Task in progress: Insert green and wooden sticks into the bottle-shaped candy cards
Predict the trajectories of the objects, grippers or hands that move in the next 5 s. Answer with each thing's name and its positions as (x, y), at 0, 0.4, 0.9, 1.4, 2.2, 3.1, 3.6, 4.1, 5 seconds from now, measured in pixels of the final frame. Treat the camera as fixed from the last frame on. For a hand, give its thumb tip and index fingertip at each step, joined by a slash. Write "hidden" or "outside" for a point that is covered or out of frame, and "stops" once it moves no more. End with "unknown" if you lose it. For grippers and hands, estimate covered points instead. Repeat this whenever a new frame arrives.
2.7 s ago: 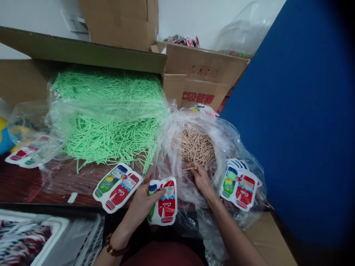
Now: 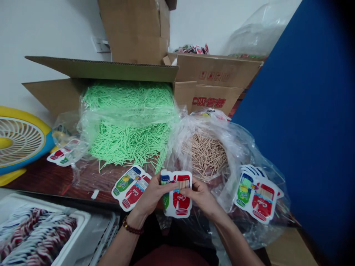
bottle-shaped candy card: (176, 194) (175, 193) (181, 194) (265, 202) (247, 191) stops
bottle-shaped candy card: (131, 188) (131, 188) (131, 188) (131, 188) (136, 188) (133, 185) (128, 185) (127, 186) (116, 180)
bunch of wooden sticks: (183, 183) (182, 183) (188, 185) (277, 197) hidden hidden hidden hidden hidden
left hand: (179, 184)/(174, 180) (180, 188)/(178, 183) (185, 187)/(183, 188) (230, 212)/(232, 205) (132, 176)/(128, 173) (125, 174)/(125, 169) (121, 171)/(121, 176) (121, 173)/(122, 173) (109, 171)/(112, 172)
right hand: (181, 191)/(179, 182) (182, 189)/(181, 182) (188, 193)/(185, 184) (273, 201)/(269, 194) (186, 170)/(181, 167) (154, 148)/(155, 150) (154, 148)/(153, 151) (144, 154)/(146, 153) (143, 155)/(143, 158)

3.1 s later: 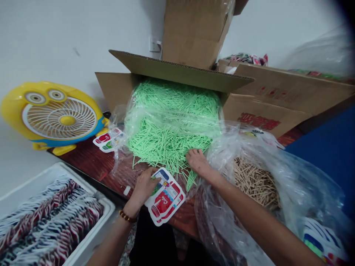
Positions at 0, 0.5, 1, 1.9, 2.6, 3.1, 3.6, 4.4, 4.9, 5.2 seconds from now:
bottle-shaped candy card: (164, 193) (160, 192) (159, 193) (153, 184) (178, 218) (187, 229) (192, 230) (184, 209) (186, 205) (181, 194)
bunch of green sticks: hidden hidden (185, 164) (183, 167) (191, 175) (209, 182) (204, 184) (181, 180) (180, 191) (176, 187)
left hand: (158, 178)/(159, 173) (156, 174)/(155, 179) (156, 176)/(156, 177) (149, 173)/(150, 174) (173, 195)/(168, 201) (185, 202)/(181, 209) (189, 199)/(187, 202) (180, 183)/(181, 186) (180, 182)/(180, 189) (175, 180)/(175, 188)
right hand: (190, 158)/(188, 159) (190, 158)/(187, 160) (181, 163)/(182, 161) (182, 164)/(179, 167) (194, 167)/(193, 166) (213, 175)/(209, 174) (203, 184)/(198, 180) (185, 175)/(180, 172) (182, 175)/(177, 173) (185, 166)/(182, 156)

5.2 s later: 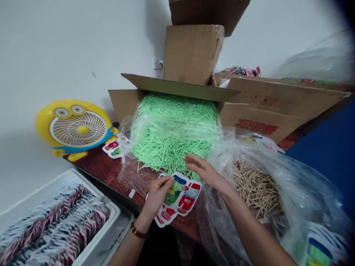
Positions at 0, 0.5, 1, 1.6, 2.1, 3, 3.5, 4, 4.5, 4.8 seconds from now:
bottle-shaped candy card: (181, 194) (191, 198) (201, 205) (212, 215) (211, 216) (212, 218) (212, 220) (192, 232) (190, 227) (193, 228)
bunch of green sticks: (177, 186) (186, 186) (194, 192) (205, 200) (204, 200) (205, 202) (205, 202) (186, 215) (181, 211) (184, 212)
left hand: (175, 179)/(176, 187) (188, 190)/(187, 187) (202, 203)/(198, 193) (208, 209)/(207, 204) (208, 212)/(205, 204) (204, 209)/(205, 207) (205, 211)/(203, 209) (186, 221)/(186, 220) (182, 215)/(184, 214) (183, 216)/(186, 217)
right hand: (185, 167)/(182, 159) (193, 187)/(192, 186) (200, 193)/(201, 193) (213, 199)/(212, 201) (215, 206)/(214, 204) (218, 207)/(221, 210) (221, 207)/(223, 211) (195, 178)/(192, 180) (193, 179)/(191, 179) (198, 176)/(194, 164)

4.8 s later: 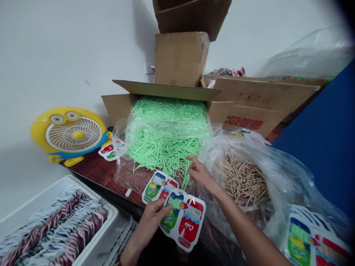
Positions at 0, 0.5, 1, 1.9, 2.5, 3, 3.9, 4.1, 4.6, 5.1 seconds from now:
bottle-shaped candy card: (183, 217) (186, 217) (184, 215) (186, 208) (188, 208) (190, 214) (213, 227) (207, 221) (198, 221) (198, 221)
single green stick: (187, 174) (184, 180) (179, 183) hidden hidden hidden hidden hidden hidden hidden
left hand: (174, 206)/(178, 208) (178, 204)/(182, 206) (179, 203)/(182, 200) (181, 199)/(183, 199) (190, 199)/(188, 194) (196, 202)/(193, 202) (219, 220)/(213, 223) (214, 215)/(206, 218) (204, 209)/(197, 214) (204, 209)/(198, 212)
right hand: (189, 171)/(185, 161) (186, 176)/(187, 170) (182, 181)/(181, 183) (187, 187)/(187, 191) (195, 192)/(195, 191) (197, 198)/(198, 199) (228, 159)/(227, 161) (221, 158)/(223, 156) unknown

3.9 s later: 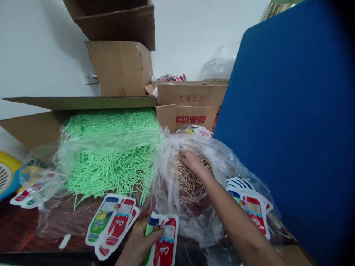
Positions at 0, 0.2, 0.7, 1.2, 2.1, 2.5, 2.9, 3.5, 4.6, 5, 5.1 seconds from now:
bottle-shaped candy card: (161, 239) (155, 235) (146, 241) (145, 240) (147, 242) (146, 242) (146, 244) (148, 245) (164, 250) (164, 246) (163, 242)
bunch of wooden sticks: hidden hidden hidden hidden hidden hidden (191, 195) (190, 195) (182, 199) (182, 203) (177, 205)
left hand: (165, 229)/(163, 234) (160, 226)/(156, 232) (150, 224)/(147, 232) (150, 224)/(148, 229) (151, 227)/(151, 228) (150, 227)/(149, 229) (151, 228)/(149, 230) (152, 229)/(151, 232) (168, 235)/(168, 236) (166, 231)/(168, 229) (166, 229)/(168, 223)

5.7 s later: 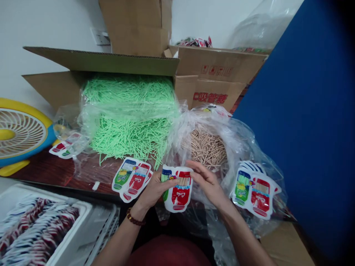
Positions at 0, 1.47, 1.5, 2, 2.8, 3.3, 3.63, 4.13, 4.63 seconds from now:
bottle-shaped candy card: (176, 188) (256, 195) (259, 194) (251, 194) (248, 191) (250, 202) (248, 200) hidden hidden
bunch of wooden sticks: (184, 180) (273, 193) (275, 193) (261, 190) (257, 190) hidden hidden hidden hidden
stack of filled candy cards: (255, 187) (255, 187) (255, 187) (255, 187) (256, 183) (254, 193) (255, 193) (280, 191) (260, 189)
left hand: (180, 180)/(180, 179) (245, 195)/(243, 180) (246, 196)/(244, 179) (239, 192)/(242, 172) (237, 194)/(230, 166) (239, 197)/(234, 167) (246, 198)/(237, 163) (273, 201)/(259, 159) (260, 183)/(247, 156)
right hand: (189, 176)/(185, 167) (267, 196)/(265, 192) (267, 195)/(265, 193) (282, 192)/(278, 191) (278, 183)/(273, 176) (274, 198)/(261, 190) (253, 224)/(269, 195) (272, 206)/(288, 189) (261, 197)/(271, 184)

